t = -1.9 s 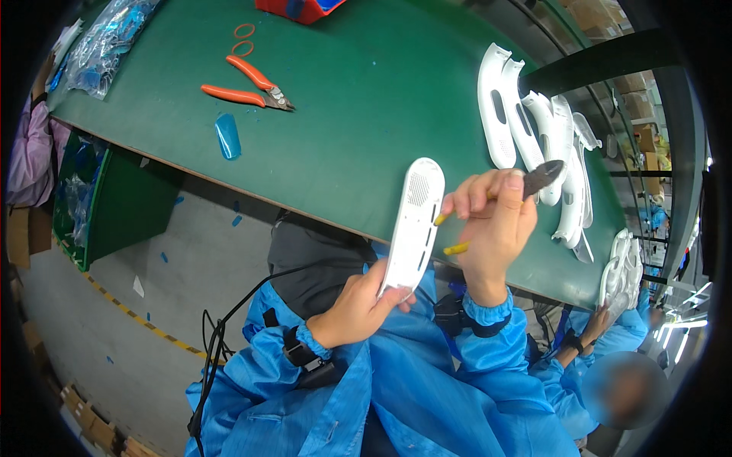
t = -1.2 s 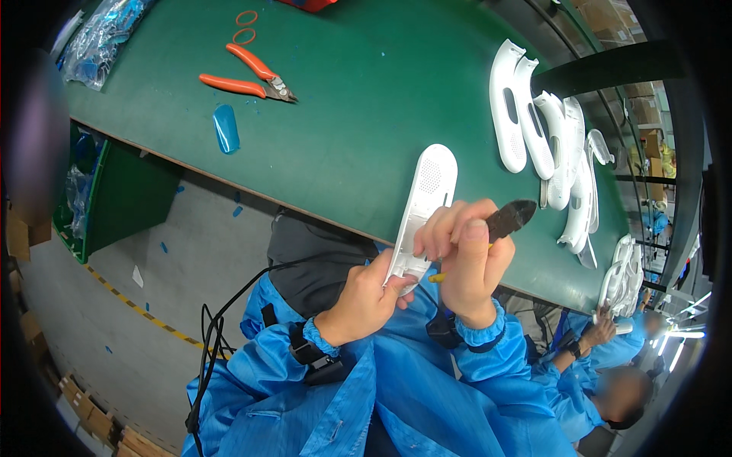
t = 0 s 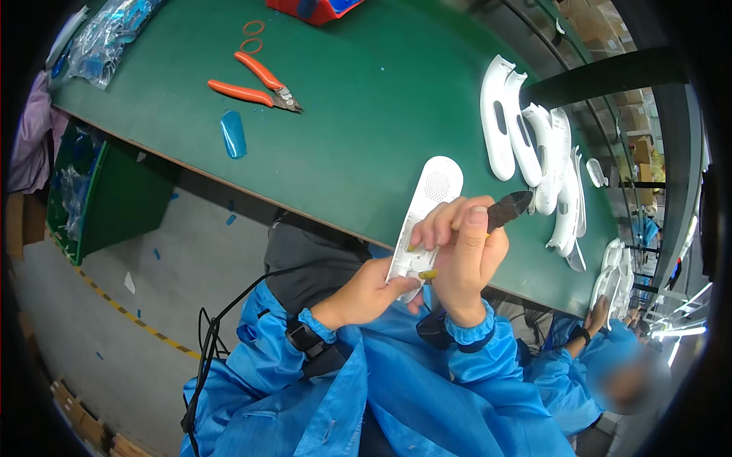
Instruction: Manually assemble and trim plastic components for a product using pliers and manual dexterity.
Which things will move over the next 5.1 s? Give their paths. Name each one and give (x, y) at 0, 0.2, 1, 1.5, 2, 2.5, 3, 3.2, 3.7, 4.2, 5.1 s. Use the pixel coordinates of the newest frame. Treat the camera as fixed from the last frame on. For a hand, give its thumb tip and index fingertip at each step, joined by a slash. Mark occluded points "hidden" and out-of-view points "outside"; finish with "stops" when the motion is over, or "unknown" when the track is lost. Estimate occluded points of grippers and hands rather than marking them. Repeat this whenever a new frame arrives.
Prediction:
yellow-handled cutting pliers: (494, 215) (498, 212) (492, 229) (491, 233) (481, 227) (496, 48) (518, 147) (515, 161) (524, 90) (479, 16) (503, 20)
curved white plastic shell: (426, 223) (429, 216) (432, 212) (431, 217) (428, 177) (468, 9) (493, 5) (493, 5) (493, 5) (471, 6) (478, 17)
curved white plastic shell: (494, 118) (494, 118) (494, 118) (494, 118) (494, 118) (494, 118) (494, 118) (499, 111) (408, 132) (399, 134) (402, 137)
left hand: (416, 279)/(423, 277) (418, 274)/(427, 275) (418, 274)/(424, 272) (417, 271)/(423, 269) (431, 264)/(440, 249) (394, 163)/(392, 139) (382, 169)/(383, 152) (384, 170)/(386, 154) (405, 198)/(423, 145) (401, 198)/(421, 160) (400, 193)/(422, 157)
right hand: (483, 210)/(461, 220) (483, 205)/(462, 216) (474, 220)/(454, 227) (467, 230)/(449, 235) (451, 232)/(453, 211) (493, 25)/(479, 33) (493, 150)/(508, 141) (495, 168)/(520, 154) (496, 98)/(512, 93) (478, 39)/(482, 33) (493, 38)/(502, 32)

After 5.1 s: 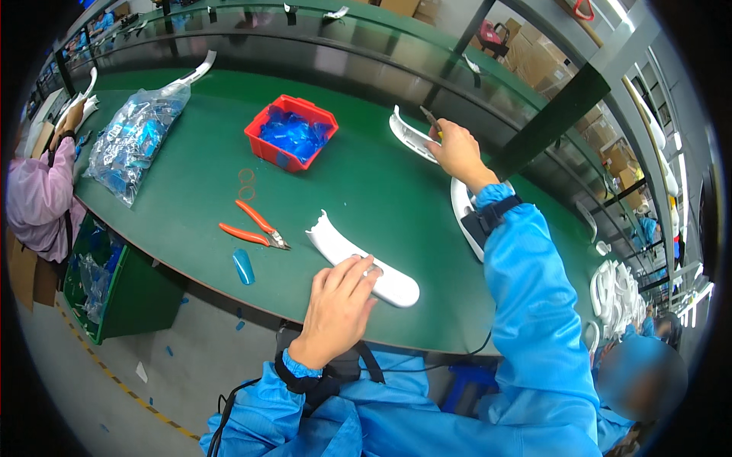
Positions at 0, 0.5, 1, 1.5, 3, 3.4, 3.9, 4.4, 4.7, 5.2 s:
yellow-handled cutting pliers: (436, 127) (428, 287) (415, 272) (445, 295) (431, 300) (432, 302) (429, 313) (451, 304) (447, 306) (447, 309)
curved white plastic shell: (412, 136) (439, 169) (439, 169) (439, 169) (439, 169) hidden hidden hidden hidden hidden
curved white plastic shell: (361, 262) (374, 283) (392, 350) (387, 344) (383, 343) (385, 342) stops
left hand: (368, 302)/(379, 274) (369, 303)/(378, 276) (368, 335)/(416, 351) (368, 338)/(411, 351) (370, 338)/(409, 358) (371, 338)/(409, 356) (371, 337)/(408, 356) (370, 339)/(410, 354) (372, 339)/(409, 360) (373, 340)/(409, 362)
right hand: (430, 148)/(437, 138) (410, 308)/(415, 276) (391, 294)/(404, 286) (437, 291)/(422, 302) (420, 295)/(411, 306) (422, 300)/(412, 309) (424, 309)/(413, 314) (439, 305)/(428, 313) stops

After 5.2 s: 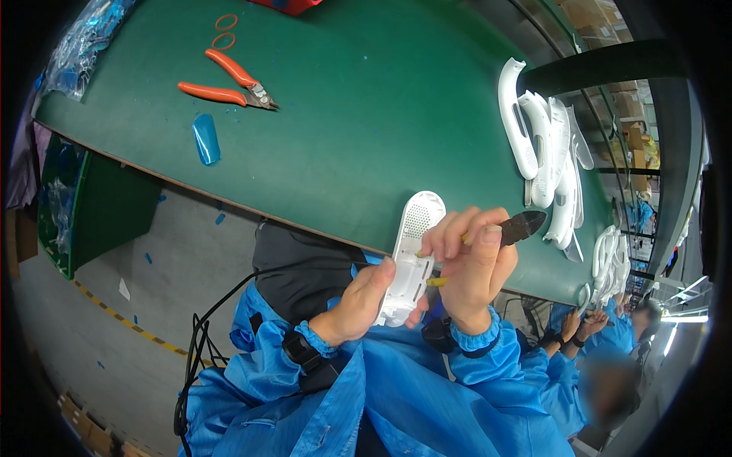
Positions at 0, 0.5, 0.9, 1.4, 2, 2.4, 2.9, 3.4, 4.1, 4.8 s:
yellow-handled cutting pliers: (503, 233) (487, 248) (488, 215) (485, 208) (456, 206) (460, 226) (456, 219) (472, 225) (465, 251) (484, 231)
curved white plastic shell: (409, 260) (411, 263) (411, 252) (401, 218) (405, 217) (405, 215) (408, 213) (409, 212) (406, 213) (412, 214)
left hand: (383, 253)/(424, 288) (386, 256)/(426, 289) (405, 297)/(420, 292) (395, 279)/(399, 267) (397, 281)/(401, 266) (399, 280)/(402, 264) (399, 280)/(402, 265) (397, 278)/(400, 266) (398, 278)/(402, 267) (403, 281)/(411, 269)
right hand: (494, 227)/(468, 236) (466, 236)/(452, 238) (471, 212)/(454, 210) (492, 210)/(449, 195) (424, 222)/(422, 195) (452, 240)/(405, 215) (458, 231)/(420, 220) (446, 225)/(428, 229) (442, 248)/(427, 245) (465, 225)/(444, 219)

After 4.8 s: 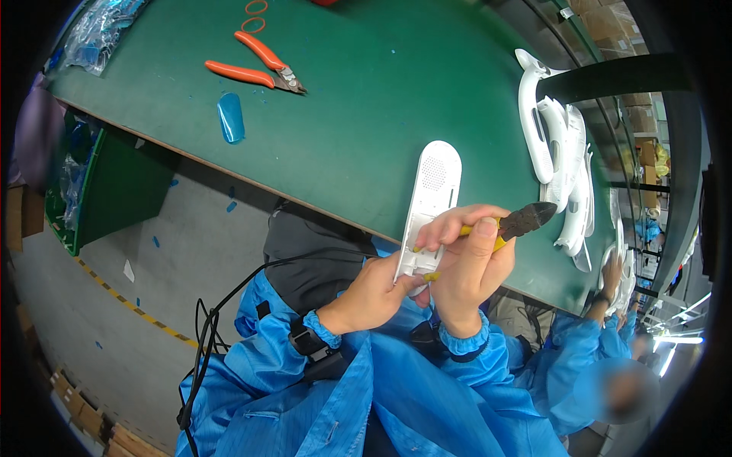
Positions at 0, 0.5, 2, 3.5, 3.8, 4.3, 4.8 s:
yellow-handled cutting pliers: (503, 227) (499, 232) (519, 243) (520, 17) outside (520, 260) (570, 190)
curved white plastic shell: (428, 213) (429, 211) (428, 198) outside stops
curved white plastic shell: hidden hidden outside (500, 38) outside (452, 234) (434, 239)
left hand: (417, 276)/(425, 265) (420, 277)/(429, 268) (413, 275)/(423, 268) (409, 172)/(414, 158) (406, 168)/(412, 156) (358, 161)/(420, 209) (411, 266)/(428, 261)
right hand: (486, 220)/(465, 213) (481, 223)/(466, 216) (482, 242)/(486, 222) (507, 23)/(518, 25) (549, 6)/(562, 4) (505, 241)/(507, 236) (537, 186)/(532, 178)

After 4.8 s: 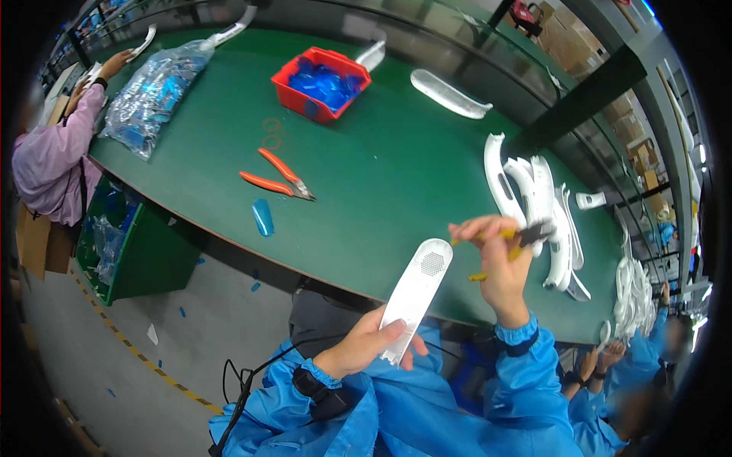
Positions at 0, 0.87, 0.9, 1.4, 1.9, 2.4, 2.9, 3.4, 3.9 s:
yellow-handled cutting pliers: (515, 239) (472, 270) (471, 268) (458, 289) (482, 283) (483, 278) (473, 272) (482, 276) (467, 282)
left hand: (401, 320)/(421, 318) (398, 311)/(435, 327) (398, 310)/(435, 328) (399, 309)/(433, 337) (402, 311)/(437, 332) (402, 311)/(436, 336) (407, 313)/(435, 343) (405, 311)/(434, 346) (409, 313)/(435, 339)
right hand: (486, 243)/(482, 238) (459, 266)/(444, 273) (458, 265)/(443, 272) (438, 278)/(431, 281) (468, 275)/(454, 283) (469, 271)/(453, 281) (452, 273)/(442, 278) (468, 270)/(452, 281) (441, 277)/(436, 283)

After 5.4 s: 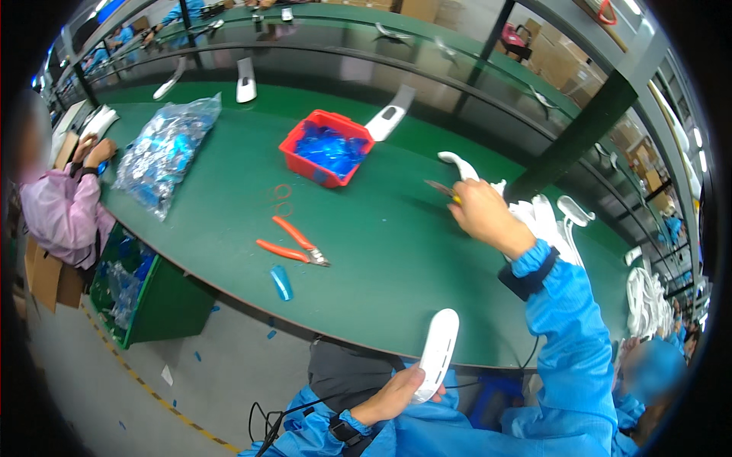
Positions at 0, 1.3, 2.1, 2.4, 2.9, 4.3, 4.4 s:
yellow-handled cutting pliers: (450, 194) (500, 299) (479, 327) (482, 330) (485, 350) (486, 337) (483, 334)
curved white plastic shell: (438, 354) (435, 338) (438, 333) stops
curved white plastic shell: (462, 167) (466, 218) stops
left hand: (421, 369)/(439, 369) (432, 378)/(437, 363) stops
right hand: (454, 207)/(460, 197) (499, 302)/(479, 298) (466, 331)/(454, 332) (469, 334)/(456, 335) (469, 350)/(459, 351) (472, 336)/(456, 337) (471, 333)/(455, 336)

